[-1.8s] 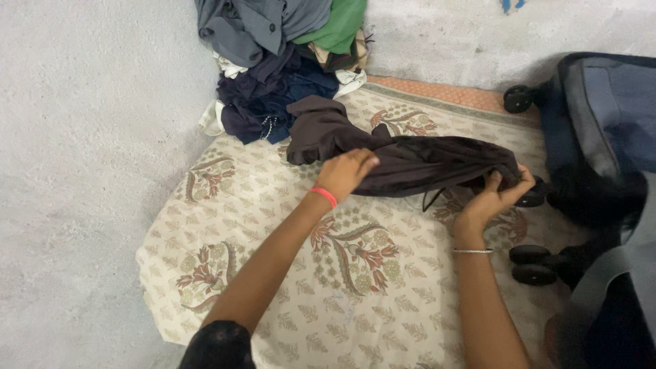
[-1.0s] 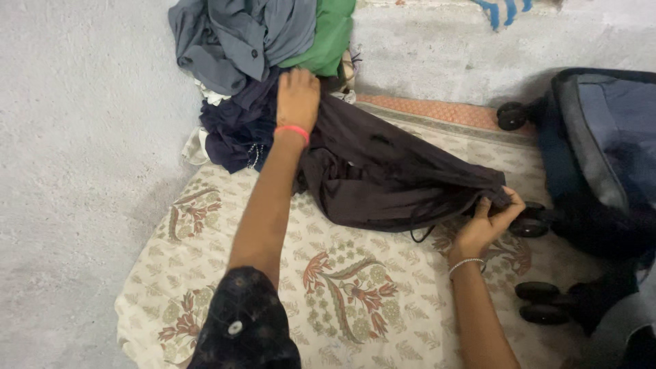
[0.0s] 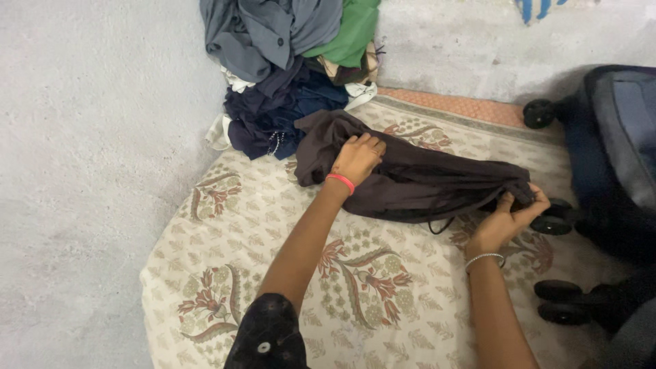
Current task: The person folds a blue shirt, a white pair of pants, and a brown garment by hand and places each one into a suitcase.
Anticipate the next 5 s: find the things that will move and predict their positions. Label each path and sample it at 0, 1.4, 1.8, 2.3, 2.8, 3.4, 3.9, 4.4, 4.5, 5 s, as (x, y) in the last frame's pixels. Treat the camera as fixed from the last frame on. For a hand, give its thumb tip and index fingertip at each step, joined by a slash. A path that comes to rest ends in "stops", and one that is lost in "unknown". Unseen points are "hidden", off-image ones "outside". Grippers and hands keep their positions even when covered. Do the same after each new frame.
dark brown drawstring pants: (410, 179) (424, 183) (416, 190) (388, 181) (398, 188) (412, 213) (401, 205) (402, 210) (393, 200) (354, 208)
left hand: (379, 160)/(381, 150) (345, 192)/(347, 181) (329, 167)/(335, 157) (308, 111)/(319, 96) (340, 149)/(341, 138) (404, 218)/(396, 197) (346, 205)/(350, 162) (333, 167)/(337, 159) (309, 158)/(305, 154) (292, 179)/(295, 166)
right hand: (510, 188)/(526, 184) (565, 121)/(565, 112) (569, 153)/(546, 146) (535, 145)/(515, 152) (548, 136)/(533, 128) (450, 182)/(461, 173) (477, 203)/(497, 198) (475, 200)/(491, 195) (470, 202)/(487, 196) (465, 202)/(480, 195)

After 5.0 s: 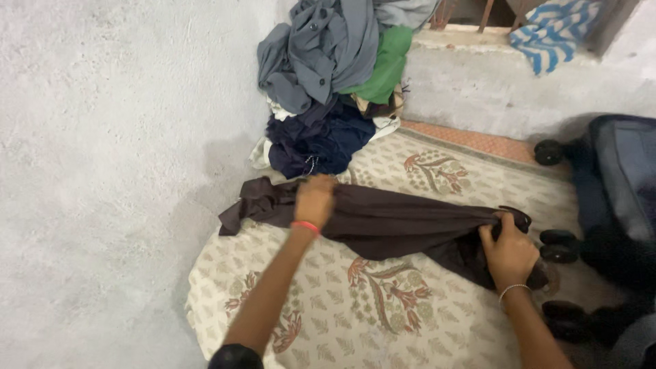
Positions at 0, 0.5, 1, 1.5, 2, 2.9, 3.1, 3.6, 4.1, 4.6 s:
dark brown drawstring pants: (384, 223) (393, 219) (399, 222) (398, 225) (397, 223) (396, 229) (396, 232) (371, 220) (410, 226) (433, 211)
left hand: (330, 195)/(333, 184) (404, 232)/(405, 216) (396, 228)/(395, 220) (389, 217)/(387, 215) (403, 202)/(398, 201) (388, 210)/(389, 206) (386, 210)/(386, 208) (427, 217)/(424, 219) (396, 230)/(388, 214) (316, 206)/(317, 192)
right hand: (485, 223)/(498, 217) (484, 225)/(498, 216) (488, 224)/(499, 213) (487, 225)/(499, 215) (486, 225)/(500, 215) (489, 229)/(495, 215) (492, 232)/(496, 218) (418, 236)/(424, 204) (461, 215)/(466, 208) (529, 217)/(540, 215)

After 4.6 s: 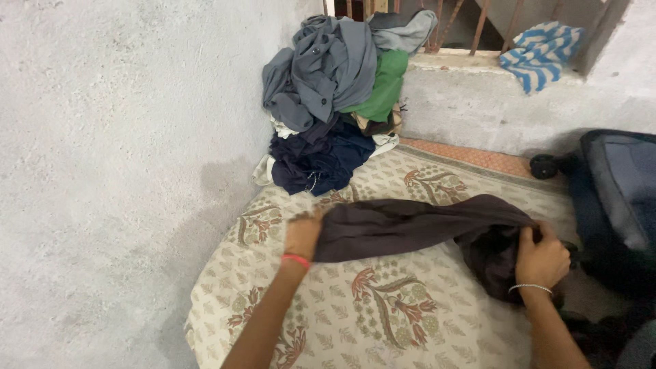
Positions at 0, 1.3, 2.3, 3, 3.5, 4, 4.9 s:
dark brown drawstring pants: (430, 223) (443, 234) (434, 236) (436, 236) (437, 229) (465, 242) (445, 253)
left hand: (316, 221)/(317, 207) (413, 221)/(416, 214) (379, 235)/(387, 222) (386, 246)/(382, 241) (354, 198)/(354, 196) (359, 196)/(361, 193) (400, 240)/(401, 225)
right hand: (524, 227)/(533, 226) (517, 233)/(524, 224) (515, 231)/(522, 224) (516, 230)/(524, 222) (509, 231)/(512, 222) (541, 210)/(545, 208) (456, 229)/(463, 217)

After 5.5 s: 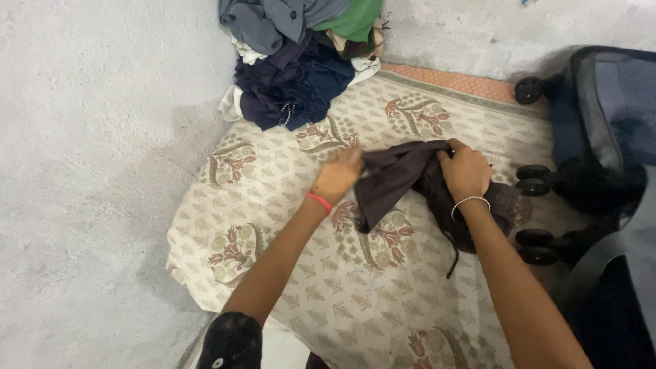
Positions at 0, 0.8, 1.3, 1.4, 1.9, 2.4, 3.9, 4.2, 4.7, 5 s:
dark brown drawstring pants: (425, 174) (424, 176) (428, 163) (423, 162) (396, 190) (438, 196) (434, 201) (436, 203) (431, 199) (429, 197)
left hand: (356, 168)/(357, 160) (355, 163)/(352, 151) (339, 115)/(336, 108) (338, 98)/(337, 96) (387, 122)/(369, 89) (461, 172)/(462, 131) (466, 165)/(452, 127) (459, 162)/(442, 133) (440, 158)/(422, 132) (439, 161)/(426, 131)
right hand: (439, 152)/(448, 145) (442, 152)/(451, 140) (447, 148)/(453, 139) (432, 146)/(445, 132) (382, 164)/(384, 152) (518, 120)/(489, 127) (502, 145)/(499, 134) (510, 158)/(510, 147) (494, 165)/(476, 177) (466, 150)/(460, 149)

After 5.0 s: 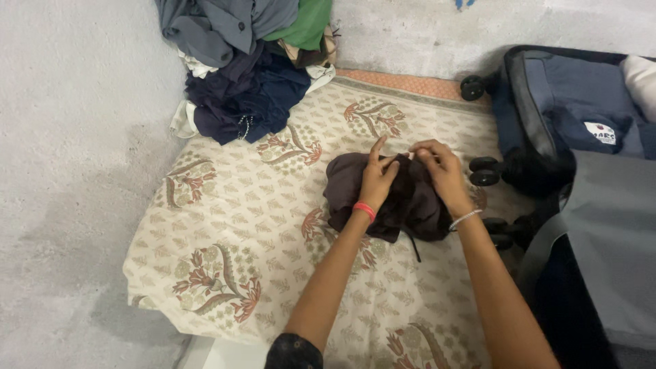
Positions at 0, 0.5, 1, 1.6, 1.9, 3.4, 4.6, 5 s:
dark brown drawstring pants: (392, 200) (392, 197) (389, 201) (401, 184) (409, 163) (381, 141) (337, 178) (346, 166)
left hand: (398, 164)/(383, 136) (393, 176)/(358, 137) (403, 178)/(362, 128) (378, 174)/(388, 136) (334, 141)/(340, 129) (258, 136)/(255, 120) (225, 222)/(227, 199) (280, 166)/(265, 147)
right hand: (421, 152)/(415, 151) (413, 160)/(407, 157) (410, 164)/(406, 158) (437, 123)/(434, 120) (501, 77)/(494, 80) (511, 73)/(506, 79) (432, 175)/(433, 174) (272, 151)/(266, 139)

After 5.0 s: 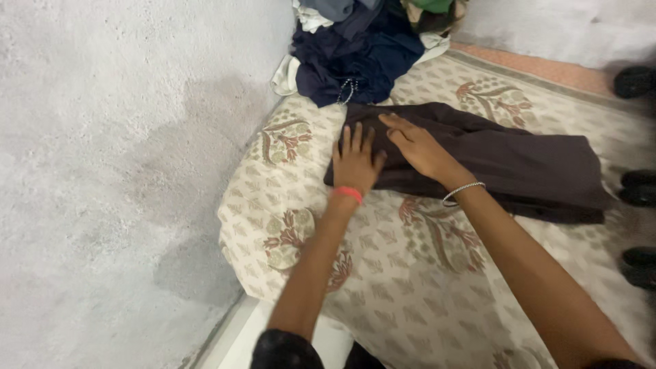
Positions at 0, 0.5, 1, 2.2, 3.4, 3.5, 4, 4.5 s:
dark brown drawstring pants: (466, 164) (458, 153) (460, 159) (450, 169) (449, 168) (452, 172) stops
left hand: (385, 151)/(372, 128) (389, 169)/(373, 145) (389, 154)/(378, 137) (438, 159)/(428, 132) (437, 159)/(436, 150) (447, 168)/(442, 146) (470, 198)/(456, 154) (471, 202)/(458, 156)
right hand: (390, 133)/(382, 119) (359, 129)/(354, 113) (452, 141)/(453, 128) (564, 146)/(565, 139) (574, 175)/(593, 163) (574, 178)/(594, 164) (584, 178)/(596, 172) (579, 180)/(579, 171)

